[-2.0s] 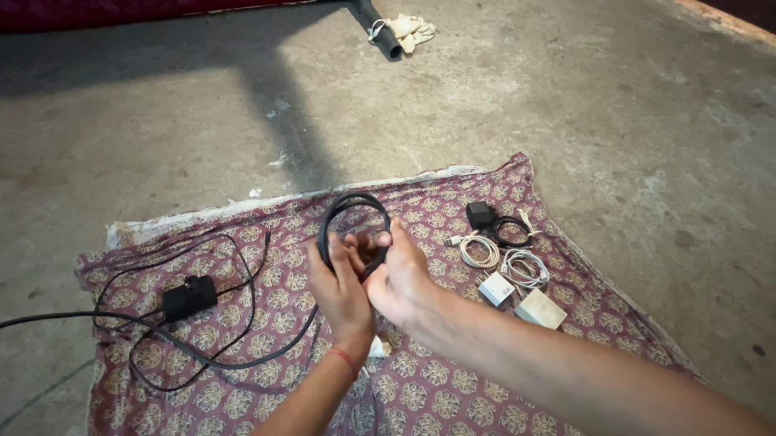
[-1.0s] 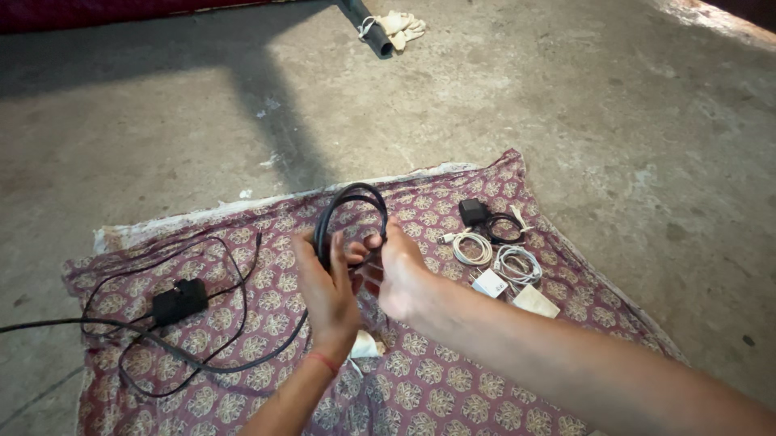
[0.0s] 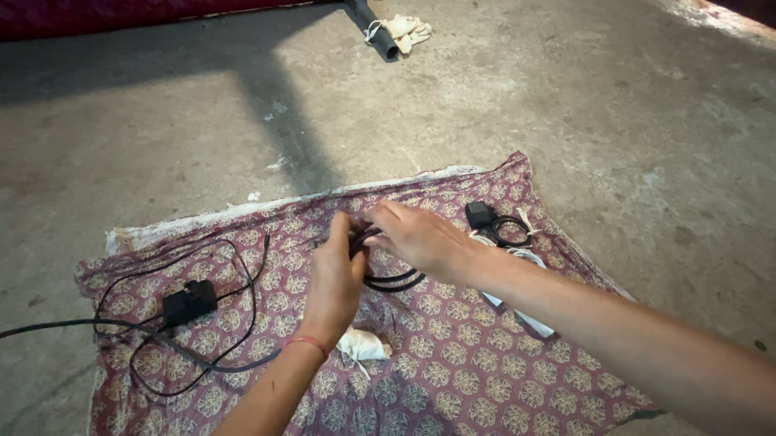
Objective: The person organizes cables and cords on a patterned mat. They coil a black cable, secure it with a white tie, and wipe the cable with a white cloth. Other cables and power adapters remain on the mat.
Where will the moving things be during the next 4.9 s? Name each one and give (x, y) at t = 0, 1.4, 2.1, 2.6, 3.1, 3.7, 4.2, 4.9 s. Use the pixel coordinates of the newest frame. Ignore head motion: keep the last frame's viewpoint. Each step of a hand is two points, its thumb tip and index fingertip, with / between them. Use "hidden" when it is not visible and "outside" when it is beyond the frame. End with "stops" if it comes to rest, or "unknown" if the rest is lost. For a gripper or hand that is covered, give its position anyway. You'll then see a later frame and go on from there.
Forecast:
short black coiled cable: (386, 259) (393, 218) (389, 243) (380, 256) (381, 282) (381, 266) (382, 267) (370, 280)
left hand: (365, 243)/(358, 229) (384, 262)/(379, 214) (373, 249)/(392, 254) (349, 252)/(368, 262) (361, 252)/(369, 264) (371, 257)/(371, 256) (364, 248)/(368, 258) (364, 255)/(357, 265)
right hand: (371, 248)/(368, 218) (403, 182)/(406, 185) (403, 207)/(410, 222) (392, 227)/(403, 247) (381, 249)/(357, 224) (391, 230)/(389, 224) (387, 235)/(386, 222) (377, 239)/(386, 244)

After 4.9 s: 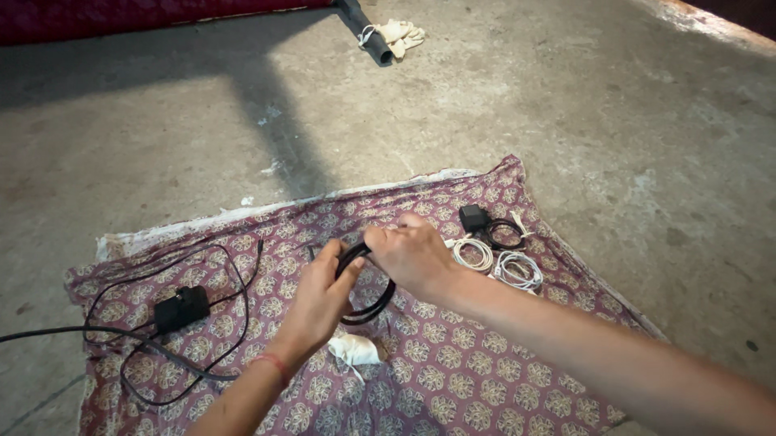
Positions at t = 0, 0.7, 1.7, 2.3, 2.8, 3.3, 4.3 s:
short black coiled cable: (365, 285) (377, 290) (371, 301) (412, 309) (450, 310) (508, 276) (525, 239)
left hand: (359, 260)/(352, 270) (365, 263)/(355, 273) (374, 276)/(361, 286) (411, 283)/(396, 282) (455, 280)/(437, 281) (512, 249)/(493, 255) (527, 217)/(510, 224)
right hand: (372, 243)/(381, 249) (385, 255)/(388, 254) (391, 279)/(376, 255) (423, 286)/(427, 270) (458, 284)/(460, 268) (548, 243)/(541, 241) (534, 270)/(545, 261)

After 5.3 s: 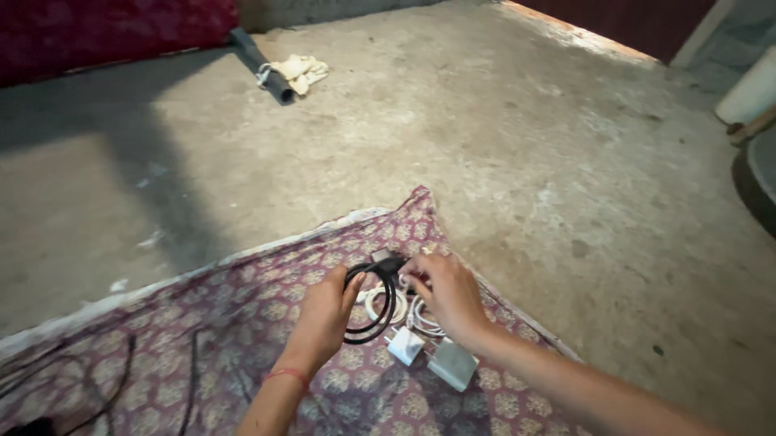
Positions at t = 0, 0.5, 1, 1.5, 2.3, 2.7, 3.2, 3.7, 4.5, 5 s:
short black coiled cable: (370, 303) (283, 428) outside outside outside outside outside (252, 413) (271, 404) (275, 381)
small white tie: (404, 280) (312, 316) (206, 417) (182, 408) outside (187, 420) (232, 396) (249, 359) (265, 363) (261, 348)
left hand: (362, 274)/(352, 281) (275, 392)/(263, 401) outside outside/(155, 417) (163, 424)/outside (189, 420)/outside (223, 409)/(243, 423) (247, 389)/(245, 375) (251, 380)/(254, 381) (255, 354)/(255, 362)
right hand: (409, 280)/(407, 272) (318, 312)/(323, 302) (211, 420)/(213, 402) (187, 407)/(189, 389) outside outside (225, 417)/(226, 401) (255, 371)/(253, 358) (266, 369)/(269, 357) (268, 350)/(275, 343)

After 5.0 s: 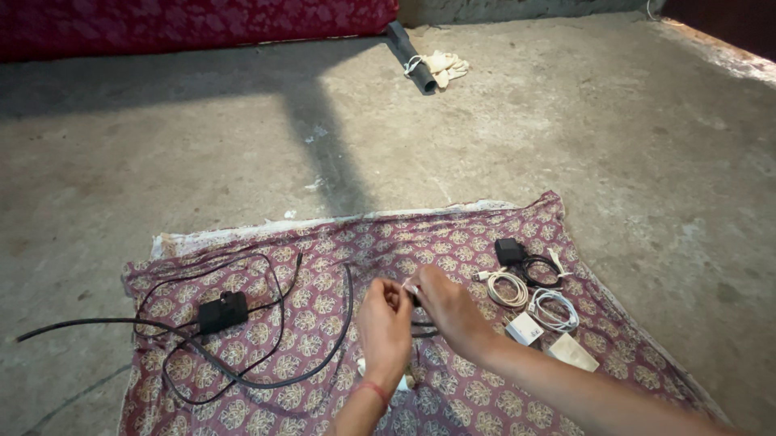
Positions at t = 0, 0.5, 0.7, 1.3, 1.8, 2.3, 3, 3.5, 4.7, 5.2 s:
short black coiled cable: (415, 317) (412, 311) (414, 313) (416, 323) (412, 328) (410, 325) (405, 315) (406, 320) (402, 329) (405, 329)
small white tie: (407, 288) (408, 287) (408, 288) (415, 282) (408, 287) (403, 307) (401, 303) (394, 300) (391, 309) (388, 320)
left hand: (401, 292)/(399, 299) (403, 292)/(397, 297) (404, 301)/(399, 301) (410, 288)/(401, 295) (401, 301)/(392, 299) (407, 316)/(397, 305) (400, 313)/(392, 302) (397, 313)/(386, 300) (393, 312)/(388, 301) (392, 322)/(386, 312)
right hand: (415, 291)/(420, 287) (413, 283)/(418, 279) (408, 282)/(417, 280) (415, 277)/(426, 279) (404, 283)/(417, 288) (404, 285)/(417, 294) (400, 279)/(406, 293) (394, 279)/(409, 285) (404, 305)/(400, 294) (402, 307)/(407, 298)

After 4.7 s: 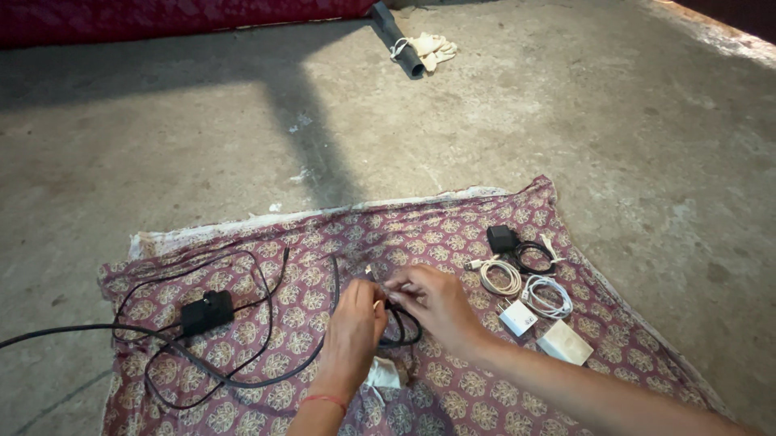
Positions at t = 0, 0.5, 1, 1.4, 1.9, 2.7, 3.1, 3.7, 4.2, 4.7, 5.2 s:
small white tie: (380, 302) (377, 313) (390, 315) (395, 307) (400, 297) (394, 297) (395, 305) (393, 305) (392, 313) stops
left hand: (382, 304)/(377, 294) (381, 315)/(374, 305) (394, 322)/(388, 307) (395, 314)/(387, 306) (392, 309)/(384, 301) (383, 311)/(377, 303) (390, 314)/(382, 307) (387, 320)/(381, 306) (394, 318)/(386, 306) (398, 313)/(392, 308) (392, 313)/(388, 314)
right hand: (393, 298)/(388, 286) (391, 299)/(396, 289) (400, 316)/(403, 297) (408, 329)/(409, 312) (413, 316)/(423, 312) (415, 308)/(424, 309) (405, 322)/(410, 315) (402, 313)/(394, 296) (407, 315)/(395, 297) (408, 315)/(404, 306) (408, 313)/(404, 303)

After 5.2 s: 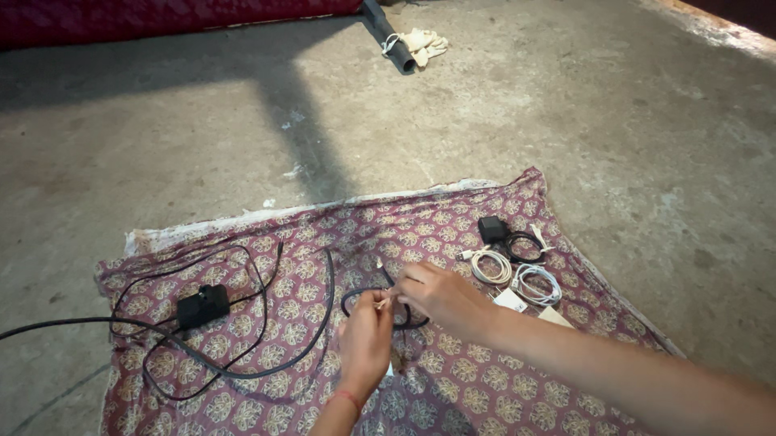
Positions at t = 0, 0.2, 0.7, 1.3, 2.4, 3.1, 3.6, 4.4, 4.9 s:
small white tie: (384, 300) (384, 301) (393, 301) (395, 296) (399, 295) (404, 292) (403, 295) (392, 297) (390, 294)
right hand: (402, 301)/(398, 291) (415, 298)/(403, 284) (416, 298)/(411, 283) (410, 302)/(409, 287) (410, 282)/(414, 289) (418, 275)/(426, 275) (416, 279)/(422, 278) (402, 303)/(401, 286) (402, 297)/(405, 287)

